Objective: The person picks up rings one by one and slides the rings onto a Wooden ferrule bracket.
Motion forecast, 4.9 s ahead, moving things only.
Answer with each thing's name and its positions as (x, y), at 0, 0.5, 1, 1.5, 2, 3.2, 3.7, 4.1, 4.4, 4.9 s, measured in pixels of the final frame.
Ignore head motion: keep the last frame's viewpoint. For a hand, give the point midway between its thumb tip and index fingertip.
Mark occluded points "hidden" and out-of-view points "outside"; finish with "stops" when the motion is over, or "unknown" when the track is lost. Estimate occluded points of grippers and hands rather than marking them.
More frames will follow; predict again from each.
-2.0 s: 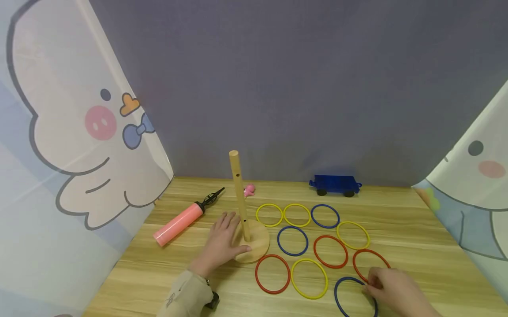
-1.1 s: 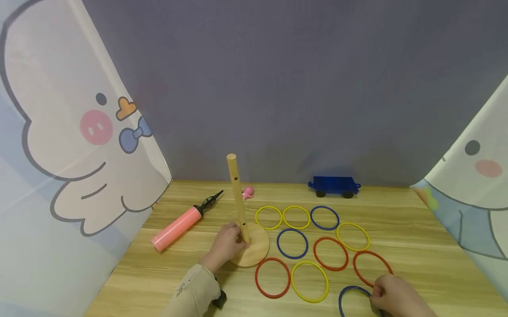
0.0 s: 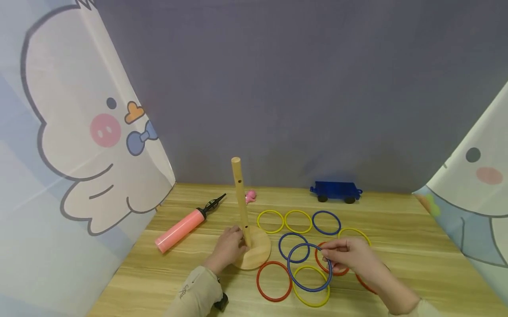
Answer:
blue plastic ring: (310, 267) (284, 252) (266, 226) (252, 209) (240, 180) (247, 206) (250, 221) (251, 230) (254, 235) (256, 241)
right hand: (323, 256) (298, 242) (283, 216) (269, 199) (259, 169) (264, 200) (264, 218) (266, 226) (268, 232) (268, 240)

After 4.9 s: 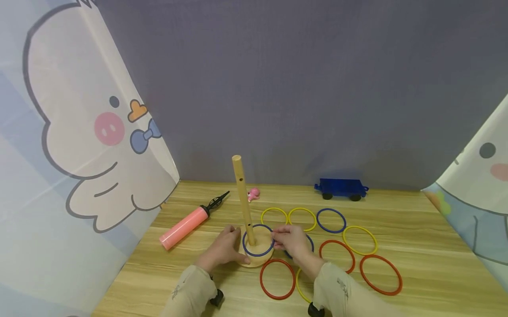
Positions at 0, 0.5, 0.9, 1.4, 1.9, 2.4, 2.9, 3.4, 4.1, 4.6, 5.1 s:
red plastic ring: (278, 279) (278, 279) (278, 279) (278, 279) (278, 279) (278, 279) (278, 277) (274, 264) (261, 235) (254, 212) (251, 191)
right hand: (271, 238) (266, 244) (265, 245) (272, 254) (287, 269) (290, 273) (289, 273) (284, 256) (274, 227) (270, 204) (269, 180)

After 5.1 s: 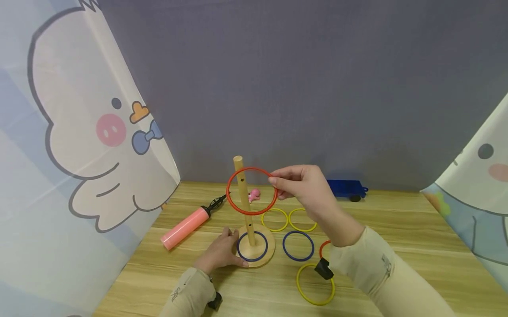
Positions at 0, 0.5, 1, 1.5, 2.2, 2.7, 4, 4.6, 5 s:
red plastic ring: (252, 191) (247, 169) (250, 185) (253, 218) (252, 241) stops
blue plastic ring: (298, 246) (298, 246) (298, 246) (298, 246) (298, 246) (298, 246) (298, 248) (286, 249) (267, 245)
right hand: (269, 180) (264, 159) (264, 178) (266, 213) (263, 239) (267, 241) (314, 247) (297, 243) (280, 239)

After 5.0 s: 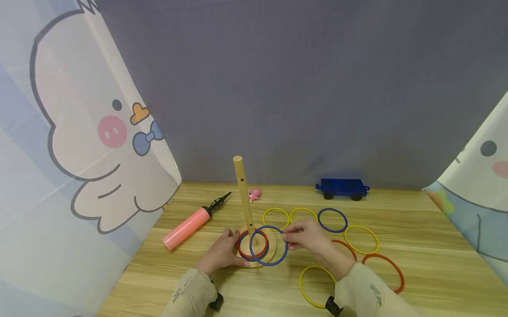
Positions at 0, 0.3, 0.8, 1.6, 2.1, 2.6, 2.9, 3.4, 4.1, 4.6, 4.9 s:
blue plastic ring: (268, 246) (261, 240) (249, 217) (244, 172) (249, 197) (254, 232) (254, 242) stops
right hand: (282, 239) (275, 232) (267, 209) (264, 165) (266, 194) (267, 229) (266, 239) (280, 246) (325, 279) (336, 285) (328, 284)

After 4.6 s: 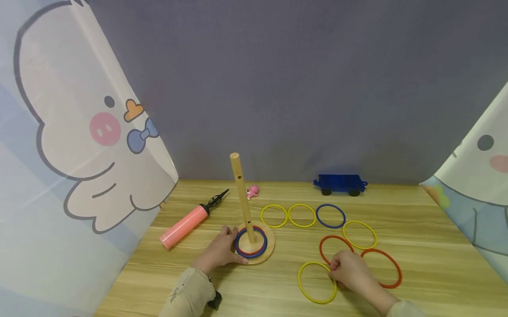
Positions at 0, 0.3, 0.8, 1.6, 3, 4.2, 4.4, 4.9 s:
yellow plastic ring: (317, 282) (312, 284) (293, 267) (259, 243) (244, 182) (252, 239) stops
right hand: (335, 282) (327, 281) (306, 262) (274, 235) (262, 177) (266, 240) (268, 241) (309, 243)

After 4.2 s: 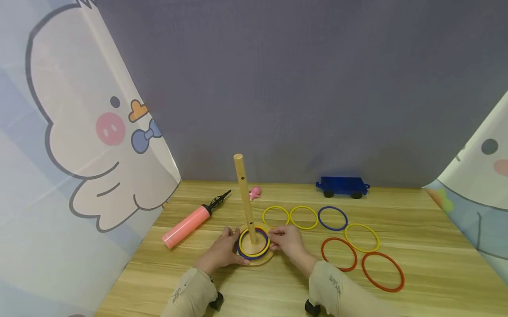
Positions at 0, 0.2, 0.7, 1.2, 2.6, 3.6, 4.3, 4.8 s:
red plastic ring: (383, 271) (383, 271) (383, 271) (383, 271) (373, 280) (299, 253) (261, 236) (248, 214)
right hand: (268, 241) (270, 242) (311, 244) (364, 258) (395, 286) (315, 250) (278, 230) (267, 208)

